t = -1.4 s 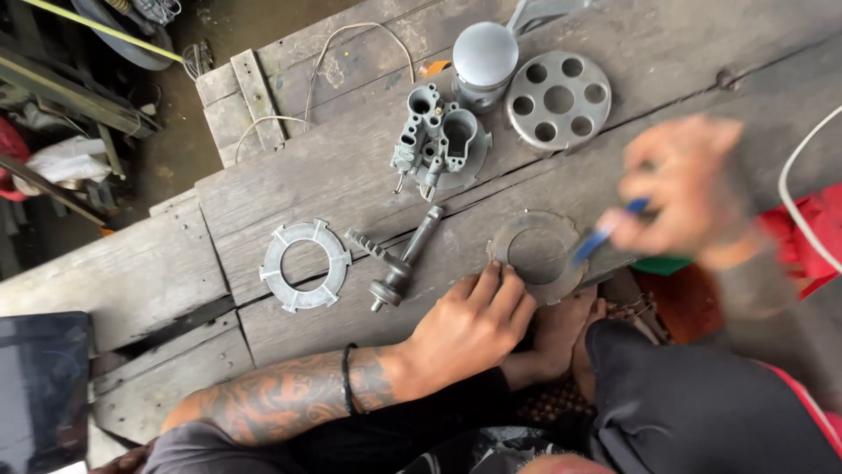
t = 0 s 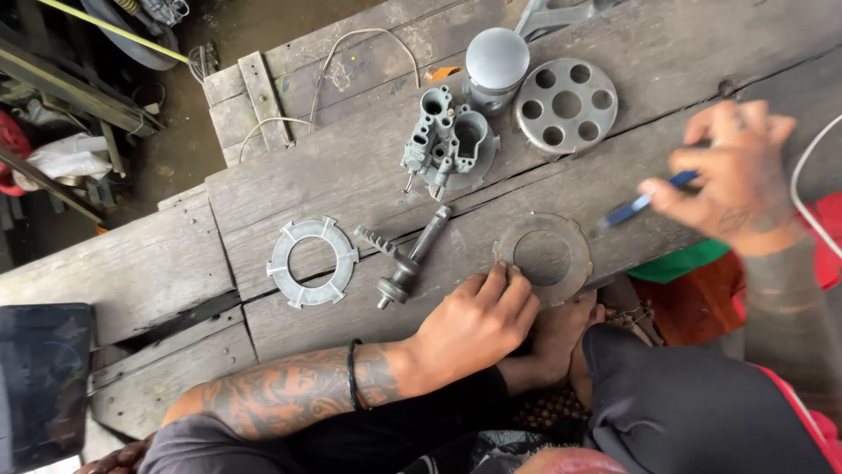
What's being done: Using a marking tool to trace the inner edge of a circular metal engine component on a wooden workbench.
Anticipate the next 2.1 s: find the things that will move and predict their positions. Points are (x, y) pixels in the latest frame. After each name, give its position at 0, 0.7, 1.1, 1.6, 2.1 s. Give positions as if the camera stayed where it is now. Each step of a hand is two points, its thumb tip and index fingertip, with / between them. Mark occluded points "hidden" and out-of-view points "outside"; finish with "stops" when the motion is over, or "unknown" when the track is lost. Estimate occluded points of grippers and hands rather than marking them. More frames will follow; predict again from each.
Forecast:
blue-handled brush tool: (639, 205) (577, 269) (568, 276) (609, 242) (610, 232)
right hand: (629, 201)/(668, 193) (587, 243)/(620, 229) (576, 256)/(608, 237) (613, 227)/(648, 215) (602, 230)/(637, 222)

